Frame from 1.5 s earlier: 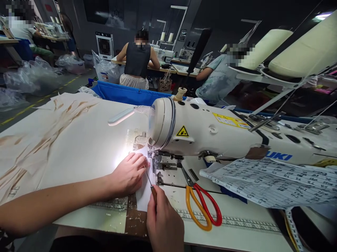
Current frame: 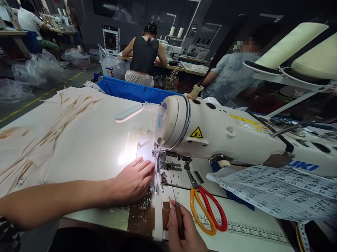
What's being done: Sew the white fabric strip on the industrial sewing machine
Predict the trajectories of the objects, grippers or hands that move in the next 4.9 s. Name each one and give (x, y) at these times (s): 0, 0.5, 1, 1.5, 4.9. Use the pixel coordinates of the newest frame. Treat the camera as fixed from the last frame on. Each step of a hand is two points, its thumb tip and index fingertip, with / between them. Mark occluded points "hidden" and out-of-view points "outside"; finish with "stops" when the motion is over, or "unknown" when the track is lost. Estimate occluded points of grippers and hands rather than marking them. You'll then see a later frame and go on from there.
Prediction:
white fabric strip: (147, 155) (145, 150) (144, 147) (145, 147) hidden
wooden-handled awl: (177, 210) (174, 207) (171, 203) (153, 191) (141, 177)
left hand: (150, 183)/(152, 176) (151, 183)/(152, 176) (151, 176)/(148, 174) (151, 174)/(147, 176) unknown

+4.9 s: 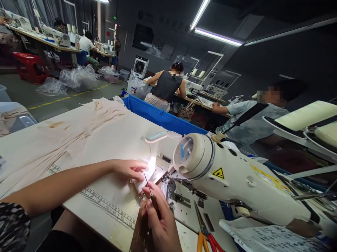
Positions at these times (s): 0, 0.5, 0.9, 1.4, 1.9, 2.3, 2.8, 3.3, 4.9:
white fabric strip: hidden (143, 174) (138, 179) (130, 185) (131, 195) (130, 185) (132, 182) (131, 183) (143, 190)
wooden-handled awl: (153, 199) (154, 197) (147, 199) (142, 204) (148, 199) (133, 209) (133, 209) (133, 209) hidden
right hand: (150, 200)/(144, 189) (149, 198)/(145, 185) (143, 201)/(138, 187) (139, 205)/(132, 196) (141, 199)/(136, 189) (131, 211)/(123, 212) (130, 210)/(125, 216) (130, 210)/(125, 215) unknown

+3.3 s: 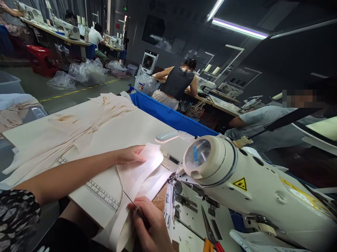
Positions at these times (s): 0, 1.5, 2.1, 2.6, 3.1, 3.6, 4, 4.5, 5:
white fabric strip: (137, 182) (149, 191) (149, 181) (148, 181) (148, 173) (149, 164) (144, 172) (144, 172) (140, 171)
wooden-handled awl: (138, 209) hidden hidden hidden (162, 205) (160, 190) (172, 193) stops
left hand: (148, 164)/(157, 155) (156, 194)/(146, 187) (150, 183)/(157, 182) (148, 183)/(156, 182) (155, 163)/(154, 162) (144, 162)/(146, 159) (140, 172)/(137, 170) (136, 172)/(137, 168) (137, 180)/(131, 176)

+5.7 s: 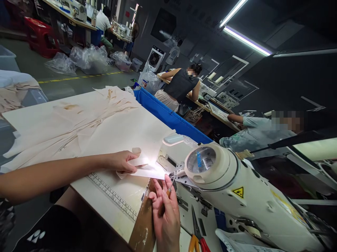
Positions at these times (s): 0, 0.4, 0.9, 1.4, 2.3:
white fabric strip: (141, 169) (140, 168) (145, 161) (147, 160) (147, 157)
wooden-handled awl: (169, 192) (161, 189) (162, 177) stops
left hand: (136, 174)/(136, 170) (137, 173)/(135, 168) (139, 151)/(142, 148) (135, 145)/(141, 144) (135, 146)/(142, 143)
right hand: (164, 186)/(166, 175) (155, 186)/(157, 174) (157, 173)/(155, 169) (158, 176)/(155, 170) (158, 176)/(154, 170)

